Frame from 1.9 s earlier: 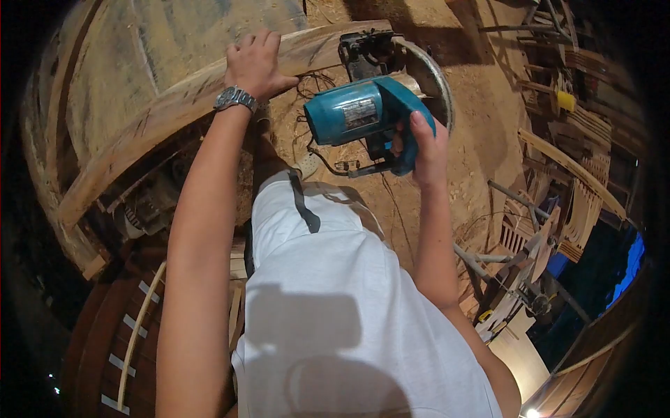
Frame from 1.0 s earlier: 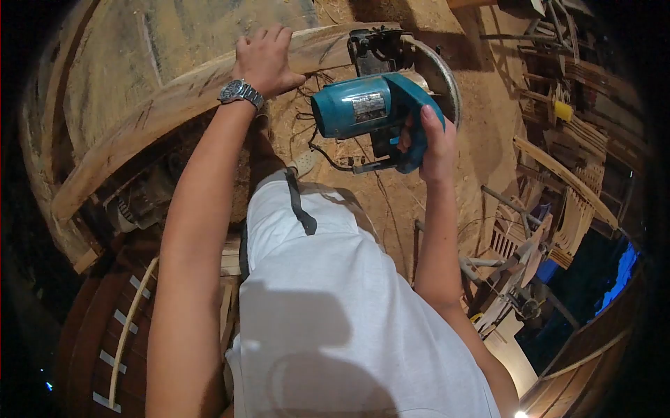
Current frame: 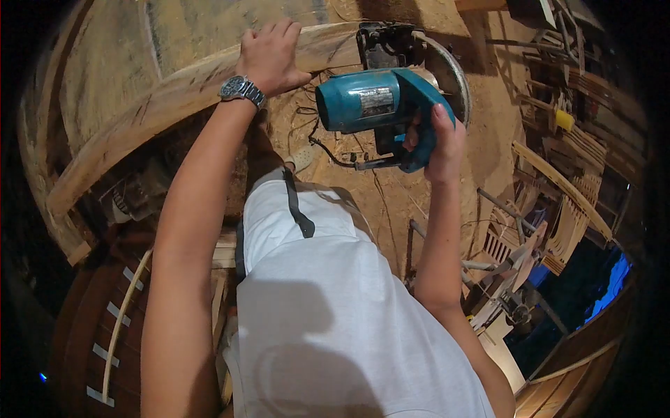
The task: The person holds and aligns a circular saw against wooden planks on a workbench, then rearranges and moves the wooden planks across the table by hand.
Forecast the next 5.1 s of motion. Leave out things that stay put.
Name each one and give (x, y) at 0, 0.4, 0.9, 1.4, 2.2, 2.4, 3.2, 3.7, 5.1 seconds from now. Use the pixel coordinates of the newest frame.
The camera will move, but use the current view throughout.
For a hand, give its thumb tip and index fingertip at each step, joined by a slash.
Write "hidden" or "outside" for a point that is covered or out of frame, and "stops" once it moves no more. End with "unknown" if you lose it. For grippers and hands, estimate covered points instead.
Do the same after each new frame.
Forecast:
teal circular saw: (397, 97) (397, 96) (397, 97) (398, 97) (395, 94) (395, 94) (396, 91) (396, 88) (436, 126)
pale curved plank with dark marks: (196, 89) (196, 92) (199, 94) (201, 84) (199, 87) (201, 88) (204, 94) (204, 94) (229, 69)
right hand: (435, 105)/(418, 119) (436, 102)/(419, 118) (437, 104)/(419, 118) (436, 109)/(418, 122) (439, 106)/(419, 120) (438, 104)/(419, 119) (441, 99)/(420, 113) (441, 95)/(420, 110) (456, 170)/(441, 165)

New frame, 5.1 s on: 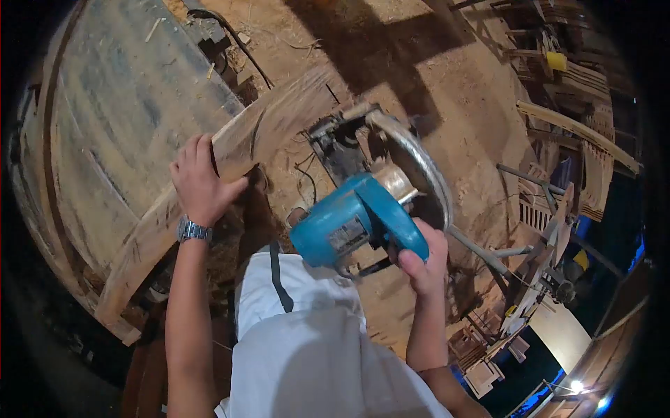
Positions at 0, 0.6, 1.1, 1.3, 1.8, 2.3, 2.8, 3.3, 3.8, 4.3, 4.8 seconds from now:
teal circular saw: (372, 201) (333, 181) (324, 182) (320, 183) (318, 184) (315, 182) (313, 181) (311, 177) (310, 173) (304, 169) (300, 164)
right hand: (396, 255)/(392, 237) (366, 219)/(362, 212) (362, 216)/(358, 209) (359, 219)/(356, 209) (360, 220)/(352, 202) (360, 217)/(354, 204) (358, 213)/(352, 201) (355, 208)/(350, 198) (355, 202)/(351, 194) (348, 197)/(348, 189) (344, 190)/(342, 186)

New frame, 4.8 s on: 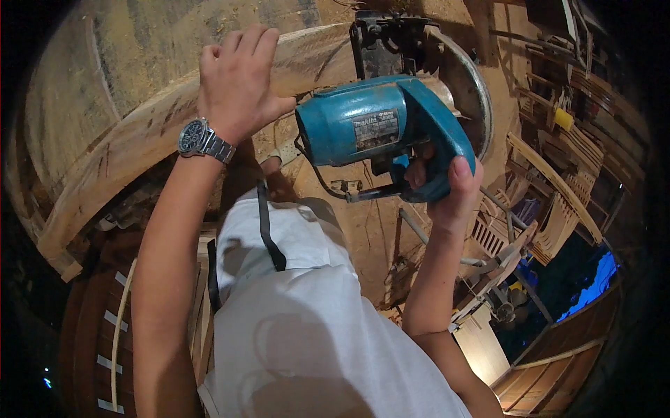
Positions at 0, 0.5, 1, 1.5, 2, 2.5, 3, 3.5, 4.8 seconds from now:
teal circular saw: (401, 110) (400, 106) (401, 94) (406, 99) (405, 95) (403, 88) (403, 81) (401, 70) (406, 76)
pale curved plank with dark marks: (165, 120) (167, 119) (157, 104) (189, 75) (178, 74) (181, 74) (173, 79) hidden (191, 100)
left hand: (281, 94)/(278, 32) (283, 92)/(275, 31) (301, 86)/(305, 21) (306, 80)/(311, 25) (302, 78)/(310, 23) (302, 83)/(309, 23) (306, 76)/(308, 25) unknown
right hand: (459, 157)/(426, 149) (457, 151)/(426, 146) (459, 153)/(425, 138) (465, 162)/(425, 145) (469, 156)/(425, 141) (471, 144)/(427, 133) (471, 136)/(426, 128) (473, 122)/(428, 118) (471, 127)/(431, 123)

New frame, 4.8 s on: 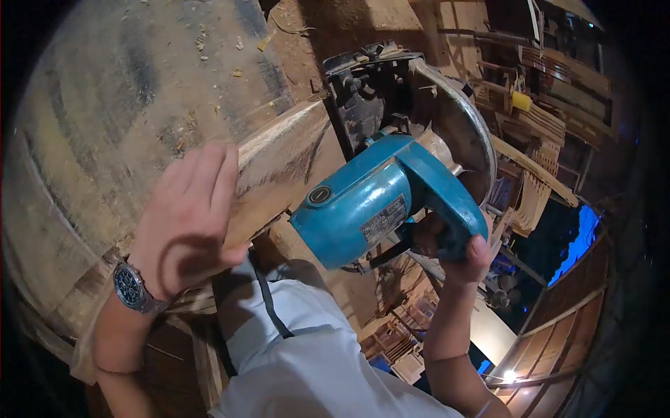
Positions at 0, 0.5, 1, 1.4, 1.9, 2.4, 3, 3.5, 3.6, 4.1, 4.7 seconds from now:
teal circular saw: (403, 167) (403, 169) (403, 182) (420, 239) (409, 250) (414, 248) (419, 253) (399, 245) (398, 247) (388, 243) (390, 246)
pale curved plank with dark marks: (162, 240) (166, 243) (163, 232) (195, 235) (215, 214) (237, 251) (168, 289) (166, 284) (166, 284) (162, 271) (164, 274)
left hand: (233, 249)/(232, 151) (234, 252)/(233, 152) (241, 239)/(235, 143) (253, 244)/(248, 150) (259, 219)/(247, 141) (313, 192)/(354, 153) (270, 214)/(240, 163) (278, 213)/(251, 166) (279, 213)/(253, 166) (275, 211)/(251, 166) (279, 217)/(255, 172)
right hand: (480, 244)/(429, 211) (479, 243)/(432, 216) (469, 254)/(423, 219) (462, 293)/(437, 274) (417, 280)/(416, 269) (417, 285)/(420, 268) (419, 291)/(419, 269) (407, 282)/(406, 264) (408, 281)/(407, 263) (403, 278)/(404, 256) (409, 282)/(407, 263)

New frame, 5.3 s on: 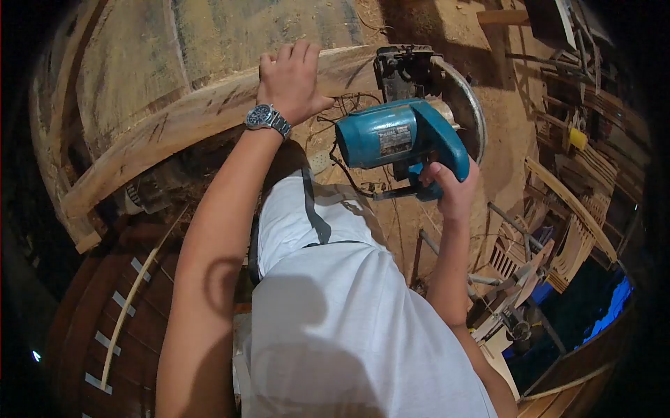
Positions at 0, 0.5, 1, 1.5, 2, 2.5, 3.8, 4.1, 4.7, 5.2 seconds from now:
teal circular saw: (415, 123) (414, 122) (414, 119) (414, 116) (415, 112) (416, 110) (421, 77) (458, 67) (466, 224) (458, 219)
pale curved plank with dark marks: (217, 109) (215, 112) (217, 114) (216, 117) (217, 118) (219, 121) (216, 127) (216, 128) (295, 94) (331, 93)
left hand: (325, 98)/(316, 50) (325, 100)/(318, 53) (327, 105)/(319, 56) (331, 105)/(320, 55) (324, 101)/(318, 60) (321, 101)/(320, 60) (314, 108)/(317, 62) (329, 116)/(318, 60) (378, 106)/(387, 52) (422, 101)/(439, 72)
right hand: (431, 162)/(433, 157) (433, 161)/(434, 155) (434, 158)/(435, 152) (436, 153)/(437, 148) (436, 149)/(437, 144) (437, 147)/(437, 142) (438, 104)/(440, 99) (475, 104)/(476, 96) (462, 237)/(466, 232) (456, 235)/(460, 229)

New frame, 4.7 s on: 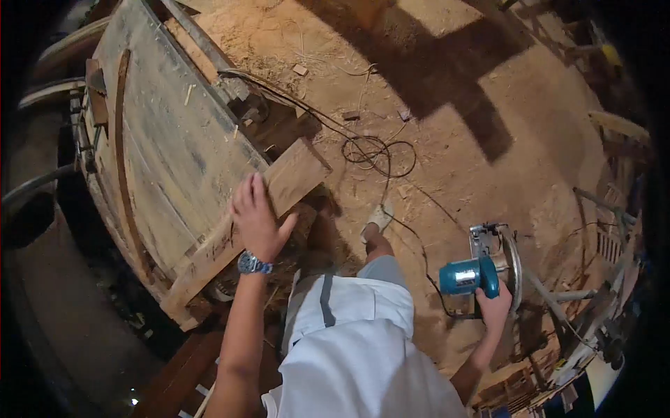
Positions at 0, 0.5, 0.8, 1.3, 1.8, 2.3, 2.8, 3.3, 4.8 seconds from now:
teal circular saw: (484, 272) (474, 268) (464, 256) (453, 259) (437, 273) (395, 245) (368, 233) (377, 249) (318, 237)
pale curved plank with dark marks: (234, 230) (241, 230) (238, 233) (229, 237) (198, 242) (157, 143) (152, 157) (146, 136) (146, 136)
brown curved plank: (120, 167) (120, 167) (120, 167) (120, 167) (120, 167) (120, 167) (120, 167) (118, 160) (132, 214)
left hand: (291, 213)/(257, 175) (320, 190)/(320, 149) (321, 191)/(334, 165) (308, 194)/(262, 160) (226, 150)/(186, 142) (143, 68)/(124, 77) (149, 158)/(133, 147) (120, 143)/(105, 145) (129, 129)/(121, 130)
right hand: (479, 291)/(487, 281) (473, 288)/(480, 278) (465, 278)/(471, 265) (453, 282)/(460, 266) (446, 294)/(451, 279) (407, 283)/(418, 257) (380, 267)/(391, 243) (381, 281)/(400, 253) (325, 263)/(337, 242)

